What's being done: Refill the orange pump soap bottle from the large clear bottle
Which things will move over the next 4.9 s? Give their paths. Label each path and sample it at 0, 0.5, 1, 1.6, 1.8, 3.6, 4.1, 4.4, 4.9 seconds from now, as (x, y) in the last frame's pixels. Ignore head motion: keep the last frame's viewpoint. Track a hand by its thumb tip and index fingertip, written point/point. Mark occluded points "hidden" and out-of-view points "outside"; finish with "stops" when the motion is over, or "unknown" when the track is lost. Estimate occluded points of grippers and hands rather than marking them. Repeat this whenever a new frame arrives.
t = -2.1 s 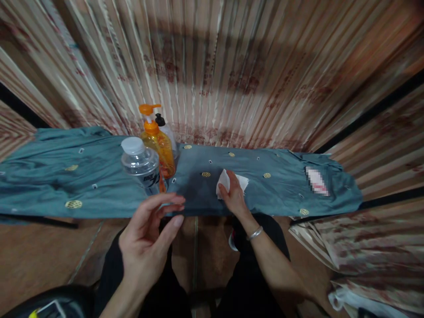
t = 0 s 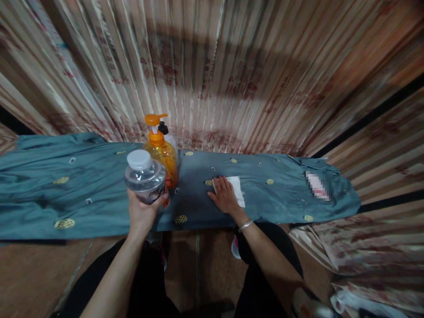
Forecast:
large clear plastic bottle: (146, 182) (148, 182) (150, 187) (150, 188) (149, 186) (156, 184) (156, 185) (156, 182) (152, 181)
white bottle cap: (139, 160) (142, 161) hidden hidden hidden (131, 162) (128, 163) (128, 156) (213, 182)
left hand: (166, 193)/(142, 182) (166, 192)/(145, 183) (168, 193)/(149, 185) (170, 193)/(149, 182) (169, 192)/(149, 182) (162, 184)/(154, 180) (161, 183)/(154, 179) (166, 188)/(154, 182) (169, 194)/(147, 182)
right hand: (209, 191)/(213, 178) (161, 173)/(159, 155) (127, 159)/(140, 161) (116, 162)/(146, 158) (118, 161)/(144, 158) (135, 167)/(136, 157) (144, 162)/(139, 158) (152, 154)/(141, 155) (223, 210)/(221, 200)

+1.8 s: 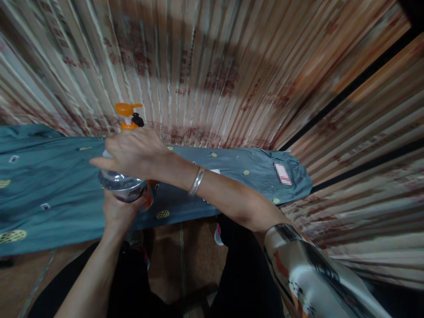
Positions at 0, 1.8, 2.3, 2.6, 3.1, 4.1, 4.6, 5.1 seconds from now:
white bottle cap: hidden (107, 156) (106, 157) (106, 148) (191, 174) (241, 189) stops
left hand: (148, 190)/(123, 181) (139, 182)/(130, 179) (138, 181)/(129, 177) (145, 186)/(129, 180) (148, 192)/(121, 181) stops
right hand: (83, 157)/(116, 154) (106, 163)/(106, 152) (117, 157)/(110, 154) (126, 148)/(113, 150) (205, 202)/(203, 194) (238, 190)/(239, 187) (240, 189)/(241, 183) (201, 175)/(202, 164)

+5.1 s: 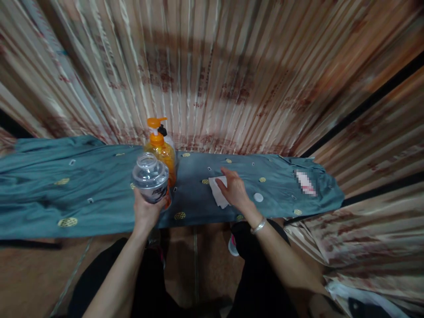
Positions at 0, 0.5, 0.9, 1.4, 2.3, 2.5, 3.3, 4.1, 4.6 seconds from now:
orange soap bottle: (163, 156) (163, 156) (162, 154) (181, 160) (200, 172) (199, 174) stops
orange pump with dip tube: (156, 133) (156, 133) (156, 133) (185, 129) (207, 146) (211, 149) (210, 148) stops
left hand: (167, 195)/(147, 187) (169, 195)/(147, 184) (170, 198)/(144, 180) (159, 186)/(152, 183) (192, 207)/(179, 193) (206, 191)/(181, 165) (208, 187)/(191, 174) stops
right hand: (216, 179)/(217, 169) (167, 145)/(170, 132) (152, 152)/(156, 138) (175, 150)/(180, 137) (194, 156)/(201, 153) (197, 160)/(202, 159) (191, 157)/(201, 153) (198, 154)/(202, 156) (200, 162)/(201, 155)

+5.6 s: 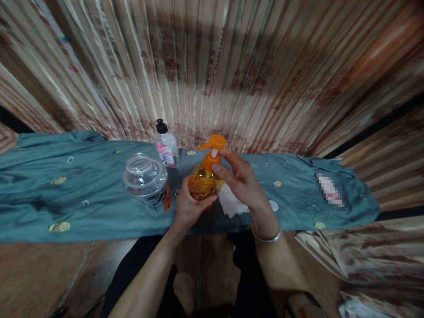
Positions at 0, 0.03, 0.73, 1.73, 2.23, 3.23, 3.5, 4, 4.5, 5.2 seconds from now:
orange soap bottle: (204, 182) (204, 182) (205, 182) (204, 181) (208, 180) (212, 178) (213, 178) (212, 177) (208, 178) (205, 179)
orange pump with dip tube: hidden hidden hidden (240, 153) hidden (348, 44) (333, 42) (399, 37) (303, 151) (279, 178)
right hand: (206, 166)/(207, 156) (207, 166)/(207, 156) (202, 170)/(212, 157) (200, 167)/(210, 154) (219, 160)/(217, 149) (342, 57)/(316, 71) (327, 44)/(307, 75) unknown

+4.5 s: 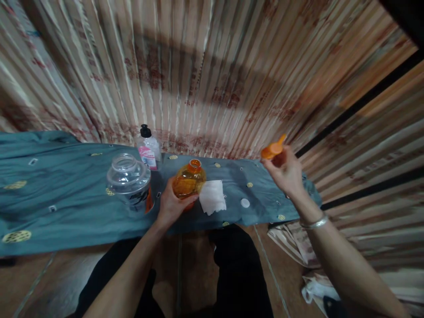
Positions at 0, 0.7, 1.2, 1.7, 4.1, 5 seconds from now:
large clear plastic bottle: (131, 183) (131, 183) (131, 183) (131, 183) (154, 181) (181, 184)
orange soap bottle: (189, 181) (188, 181) (186, 182) (189, 185) (221, 177) (230, 177)
orange pump with dip tube: (259, 157) (250, 180) (254, 184) stops
left hand: (196, 194)/(180, 180) (194, 196)/(178, 180) (193, 196)/(176, 177) (194, 199)/(173, 174) (172, 208)/(155, 197) (188, 208)/(175, 199)

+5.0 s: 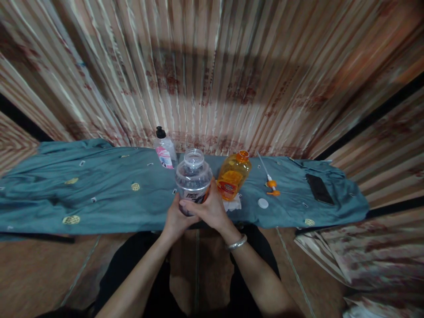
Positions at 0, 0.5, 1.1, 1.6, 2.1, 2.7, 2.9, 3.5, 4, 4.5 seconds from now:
large clear plastic bottle: (193, 181) (205, 183) (190, 187) (186, 183) (185, 186) (180, 186) (176, 187) (172, 186) (172, 183) (174, 182)
orange soap bottle: (233, 176) (233, 176) (233, 176) (231, 171) (228, 175) (227, 177) (227, 178) (225, 177) stops
left hand: (201, 205)/(190, 196) (180, 193)/(198, 196) (168, 194)/(179, 193) (162, 195)/(170, 191) (160, 196)/(166, 193) (153, 192)/(154, 190) (150, 192)/(152, 187) (144, 191)/(145, 187) (142, 190)/(144, 182) (150, 194)/(147, 183)
right hand: (175, 204)/(195, 169) (181, 200)/(201, 167) (235, 180)/(267, 158) (221, 186)/(233, 177) (222, 188)/(232, 176) (219, 188)/(231, 177) (217, 190)/(232, 176) (218, 187)/(228, 173) stops

